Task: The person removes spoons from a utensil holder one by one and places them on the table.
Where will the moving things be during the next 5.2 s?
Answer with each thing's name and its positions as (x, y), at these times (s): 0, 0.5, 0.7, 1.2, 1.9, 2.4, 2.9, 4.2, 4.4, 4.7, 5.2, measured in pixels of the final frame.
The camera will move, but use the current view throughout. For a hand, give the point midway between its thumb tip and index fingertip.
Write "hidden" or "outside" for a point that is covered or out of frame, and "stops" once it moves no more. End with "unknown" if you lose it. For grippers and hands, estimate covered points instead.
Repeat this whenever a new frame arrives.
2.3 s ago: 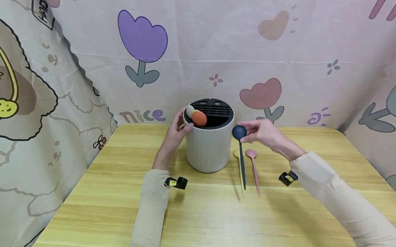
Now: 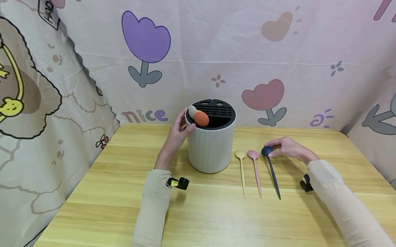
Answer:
right hand: (264, 152) (263, 153) (262, 153) (261, 154) (265, 153) (264, 151) (259, 141) (226, 122) (218, 117) (208, 113) (199, 116)

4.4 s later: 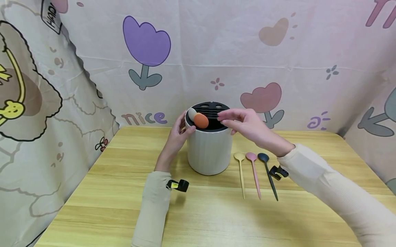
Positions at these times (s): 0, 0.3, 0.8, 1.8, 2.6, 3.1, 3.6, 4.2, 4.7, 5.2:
orange spoon: (201, 121) (201, 121) (200, 121) (207, 117) (210, 110) (212, 97) (218, 83) (224, 83) (232, 84) (233, 109)
right hand: (217, 119) (208, 115) (198, 118) (207, 116) (210, 106) (212, 89) (221, 74) (227, 70) (234, 70) (228, 97)

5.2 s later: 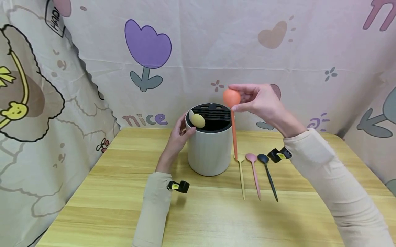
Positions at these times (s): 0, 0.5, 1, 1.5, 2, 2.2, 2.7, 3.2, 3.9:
orange spoon: (233, 110) (232, 132) (237, 139) (245, 147) (250, 154) (253, 158) (264, 162) (274, 166) (281, 170)
right hand: (227, 98) (227, 119) (231, 125) (239, 133) (245, 140) (247, 144) (257, 148) (267, 152) (273, 156)

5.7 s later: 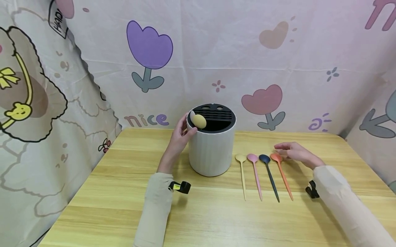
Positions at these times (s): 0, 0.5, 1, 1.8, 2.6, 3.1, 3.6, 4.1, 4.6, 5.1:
pale yellow spoon: (199, 121) (199, 121) (199, 121) (199, 121) (202, 121) (210, 113) (214, 103) (221, 91) (230, 86) (233, 104)
right hand: (274, 149) (256, 136) (237, 117) (197, 120) (198, 120) (208, 110) (215, 96) (222, 81) (233, 73) (232, 87)

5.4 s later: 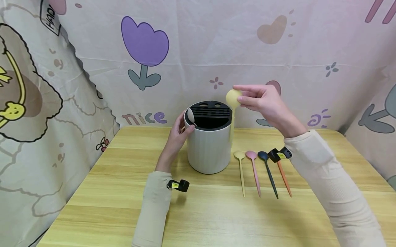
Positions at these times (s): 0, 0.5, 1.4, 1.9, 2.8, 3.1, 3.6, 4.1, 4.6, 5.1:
pale yellow spoon: (234, 110) (240, 124) (251, 145) (263, 155) (289, 164) (293, 166) (295, 167) (294, 168) (305, 195) (305, 195)
right hand: (232, 92) (236, 110) (243, 131) (256, 140) (281, 149) (285, 152) (286, 153) (284, 154) (283, 141) (259, 135)

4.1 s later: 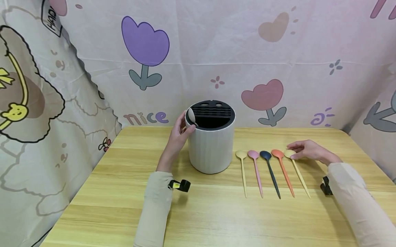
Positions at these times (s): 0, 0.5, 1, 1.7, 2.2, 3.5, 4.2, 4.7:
pale yellow spoon: (296, 168) (307, 196) stops
light grey spoon: (191, 115) (191, 115) (191, 115) (191, 115) (191, 115) (192, 114) (201, 114) (209, 113)
right hand: (287, 153) (285, 140) (260, 134) (230, 125) (211, 117) (186, 115) (198, 114) (207, 112)

